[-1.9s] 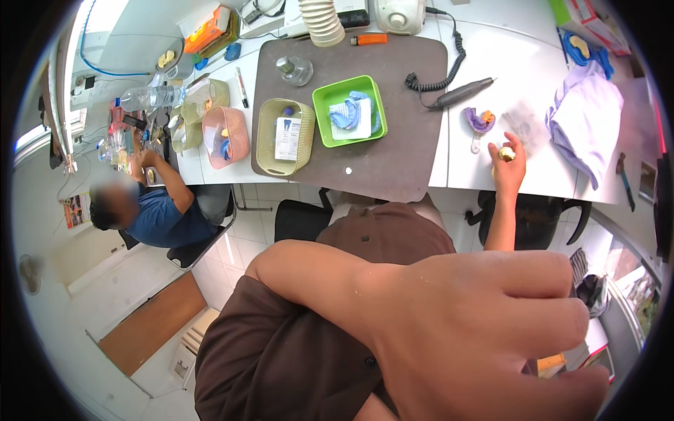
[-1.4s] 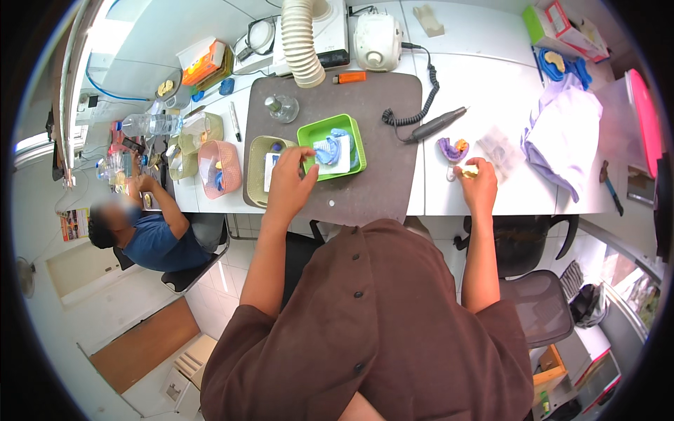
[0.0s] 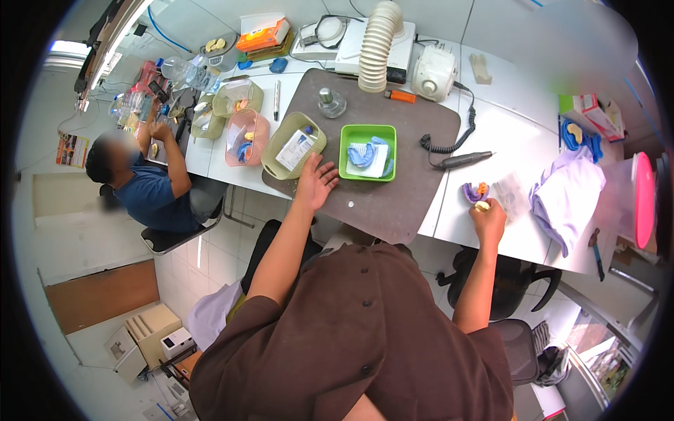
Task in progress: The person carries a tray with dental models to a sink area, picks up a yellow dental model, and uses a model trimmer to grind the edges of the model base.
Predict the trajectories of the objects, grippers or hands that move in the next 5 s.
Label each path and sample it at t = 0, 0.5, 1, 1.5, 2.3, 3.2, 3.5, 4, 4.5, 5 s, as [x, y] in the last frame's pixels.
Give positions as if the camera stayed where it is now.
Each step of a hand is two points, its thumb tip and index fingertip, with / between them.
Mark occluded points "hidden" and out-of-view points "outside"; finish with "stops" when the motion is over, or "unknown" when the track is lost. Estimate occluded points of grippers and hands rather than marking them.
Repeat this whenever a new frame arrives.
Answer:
yellow dental model: [481, 206] [467, 224] [436, 277] [426, 369] [424, 417] [564, 362] [578, 366] [607, 349] [623, 327] [637, 306]
green plastic tray: [368, 153] [369, 150] [370, 175] [420, 277] [491, 367] [556, 342] [574, 344] [605, 325] [622, 317] [635, 297]
purple dental impression tray: [475, 193] [462, 191] [446, 241] [447, 348] [445, 416] [582, 344] [593, 349] [610, 333] [624, 314] [638, 296]
left hand: [311, 153]/[325, 158] [346, 164]/[344, 146] [341, 175]/[353, 146] [388, 258]/[413, 226] [494, 353]/[514, 354] [550, 340]/[568, 320] [571, 344]/[584, 326] [609, 318]/[615, 309] [626, 309]/[629, 303] [638, 292]/[641, 284]
right hand: [476, 208]/[483, 204] [460, 206]/[464, 207] [434, 262]/[438, 253] [427, 362]/[437, 348] [435, 417]/[439, 411] [572, 353]/[574, 350] [584, 359]/[584, 357] [607, 345]/[607, 345] [623, 324]/[623, 324] [637, 307]/[637, 307]

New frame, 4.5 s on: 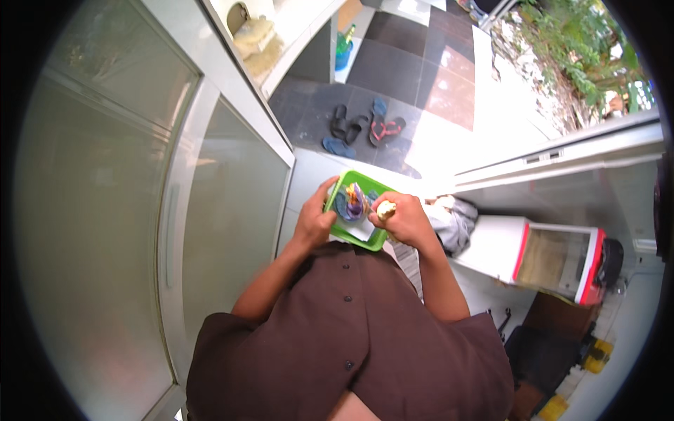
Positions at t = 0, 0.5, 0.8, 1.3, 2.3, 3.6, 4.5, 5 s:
yellow dental model: [385, 209] [396, 70] [423, 45] [406, 27] outside outside stops
green plastic tray: [359, 209] [373, 82] [347, 58] [331, 27] [300, 6] stops
purple dental impression tray: [355, 201] [375, 68] [346, 55] [329, 25] [295, 5] stops
left hand: [331, 215]/[335, 179] [348, 98]/[341, 76] [326, 75]/[317, 61] [314, 42]/[308, 35] [300, 21]/[283, 26] [368, 84]/[364, 93] [425, 99]/[425, 105] [423, 148]/[422, 152]
right hand: [372, 218]/[377, 210] [389, 89]/[391, 84] [405, 55]/[411, 58] [398, 32]/[404, 35] outside [281, 7]/[274, 4] outside outside

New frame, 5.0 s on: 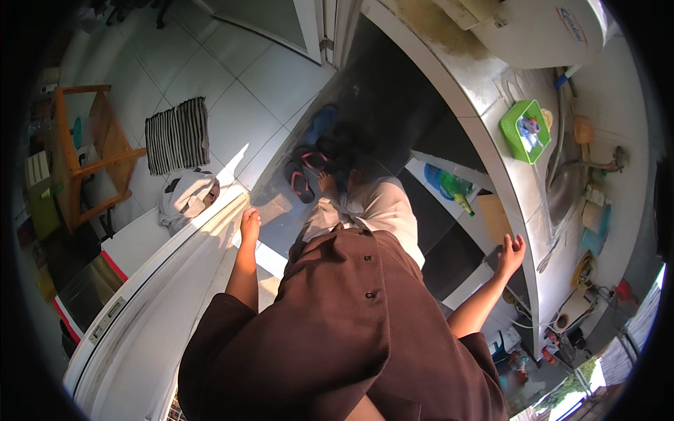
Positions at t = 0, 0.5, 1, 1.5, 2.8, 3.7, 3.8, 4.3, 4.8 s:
left hand: [256, 210]/[256, 208] [284, 203]/[285, 204] [279, 172]/[279, 172] [356, 137]/[352, 135] [331, 56]/[327, 54] outside outside outside outside
right hand: [508, 235]/[518, 235] [488, 257]/[499, 254] [513, 228]/[521, 227] [604, 179]/[603, 177] [561, 197]/[563, 200] [539, 227]/[546, 231] [541, 229]/[546, 231] [616, 205]/[614, 205] [626, 157]/[629, 158]

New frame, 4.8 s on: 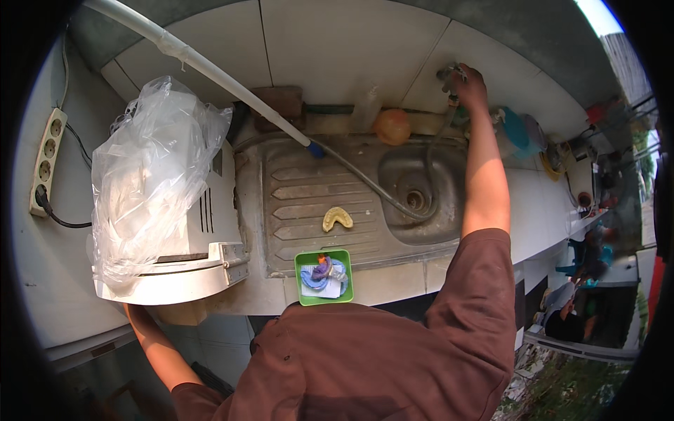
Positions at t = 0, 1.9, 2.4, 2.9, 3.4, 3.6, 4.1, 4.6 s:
left hand: [113, 264]/[119, 251] [130, 228]/[140, 218] [128, 206]/[142, 199] [133, 212]/[147, 208] [133, 211]/[147, 211] [132, 220]/[143, 223] [141, 212]/[153, 212] [119, 236]/[136, 225]
right hand: [457, 71]/[461, 62] [415, 238]/[421, 223] [408, 250]/[411, 238] [398, 248]/[399, 237] [394, 249]/[392, 240] [391, 248]/[390, 240] [382, 253]/[380, 243] [378, 251]/[378, 242]

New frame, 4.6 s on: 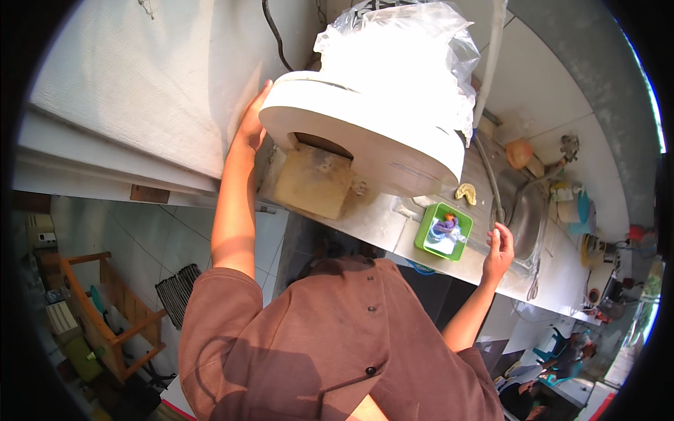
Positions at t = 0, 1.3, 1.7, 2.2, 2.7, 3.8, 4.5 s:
yellow dental model: [467, 192] [467, 192] [464, 190] [498, 186] [409, 231] [321, 164] [325, 161]
left hand: [268, 83]/[286, 88] [379, 244]/[382, 245] [418, 237]/[409, 224] [427, 236]/[418, 220] [389, 245]/[390, 221] [310, 162]/[315, 164] [310, 152]/[310, 164]
right hand: [495, 231]/[495, 225] [470, 199]/[475, 196] [459, 194]/[462, 188] [491, 190]/[490, 184] [407, 243]/[413, 219] [323, 184]/[326, 172] [321, 176]/[322, 168]

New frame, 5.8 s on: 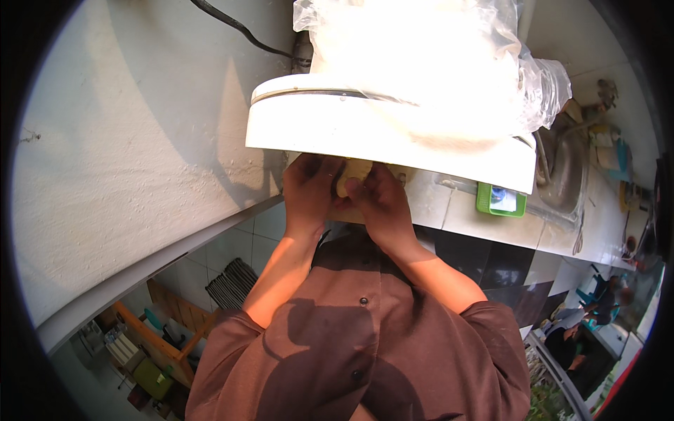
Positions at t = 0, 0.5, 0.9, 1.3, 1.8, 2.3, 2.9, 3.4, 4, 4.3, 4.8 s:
yellow dental model: [353, 174] [352, 175] [350, 173] [346, 174] [347, 176] [340, 190] [340, 171] [339, 168] [349, 165] [350, 166] [344, 170]
left hand: [334, 155]/[339, 154] [335, 160]/[339, 157] [337, 167]/[341, 161] [333, 160]/[337, 161] [332, 161]/[337, 159] [329, 202]/[328, 182] [331, 181]/[332, 168] [328, 177]/[331, 163] [326, 166]/[330, 158] [329, 164]/[333, 158] [330, 181]/[329, 164]
right hand: [348, 182]/[345, 172] [347, 187]/[346, 172] [355, 180]/[346, 171] [352, 174]/[341, 174] [359, 170]/[342, 179] [358, 182]/[346, 178] [356, 170]/[344, 164] [355, 169]/[346, 161] [355, 170]/[348, 158] [356, 170]/[349, 159] [346, 183]/[339, 176]

